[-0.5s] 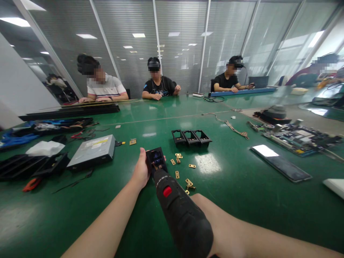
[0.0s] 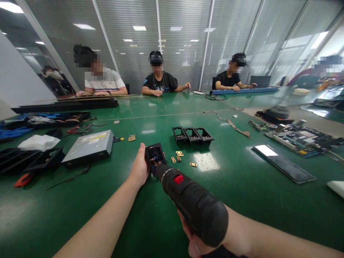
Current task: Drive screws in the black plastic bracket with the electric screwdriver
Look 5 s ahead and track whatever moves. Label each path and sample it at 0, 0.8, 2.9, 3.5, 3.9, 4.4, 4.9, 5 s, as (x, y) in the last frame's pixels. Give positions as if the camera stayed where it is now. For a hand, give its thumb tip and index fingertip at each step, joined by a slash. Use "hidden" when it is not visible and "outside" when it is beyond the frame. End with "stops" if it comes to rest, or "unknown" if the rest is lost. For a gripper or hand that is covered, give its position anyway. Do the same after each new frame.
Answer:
black electric screwdriver with red switch: (191, 199) (187, 208) (189, 200) (188, 200) stops
left hand: (143, 143)/(158, 147) (143, 142)/(158, 150) (142, 145)/(152, 156) stops
right hand: outside/(187, 244) outside/(175, 214) (187, 241)/(171, 186) (187, 242)/(171, 181) (183, 245)/(174, 169) (192, 247)/(169, 172) outside/(189, 225) (197, 256)/(190, 224)

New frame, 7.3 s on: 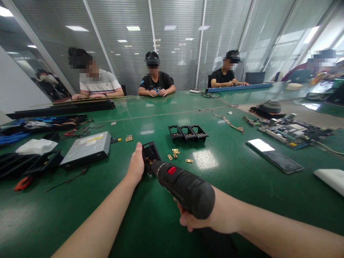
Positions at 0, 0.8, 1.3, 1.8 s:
right hand: (183, 234)/(185, 220) (174, 234)/(186, 217) stops

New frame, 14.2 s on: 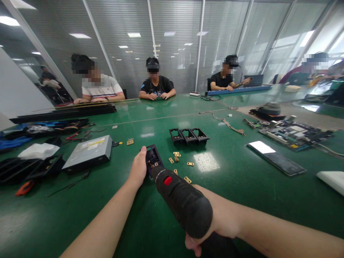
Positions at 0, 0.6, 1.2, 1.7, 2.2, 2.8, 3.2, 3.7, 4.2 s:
left hand: (145, 145)/(153, 155) (145, 145)/(152, 156) (144, 146)/(149, 149) (146, 147)/(152, 151) (144, 146)/(152, 150) (141, 147)/(151, 150) (141, 146)/(152, 150) (143, 151)/(151, 153) (141, 149)/(149, 155)

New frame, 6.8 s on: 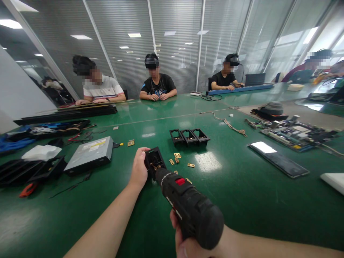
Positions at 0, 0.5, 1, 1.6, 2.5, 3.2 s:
black electric screwdriver with red switch: (190, 204) (182, 208) (183, 204) (182, 207) stops
right hand: outside/(176, 231) outside/(184, 237) outside/(185, 237) outside/(191, 238) outside/(189, 241) outside/(190, 242)

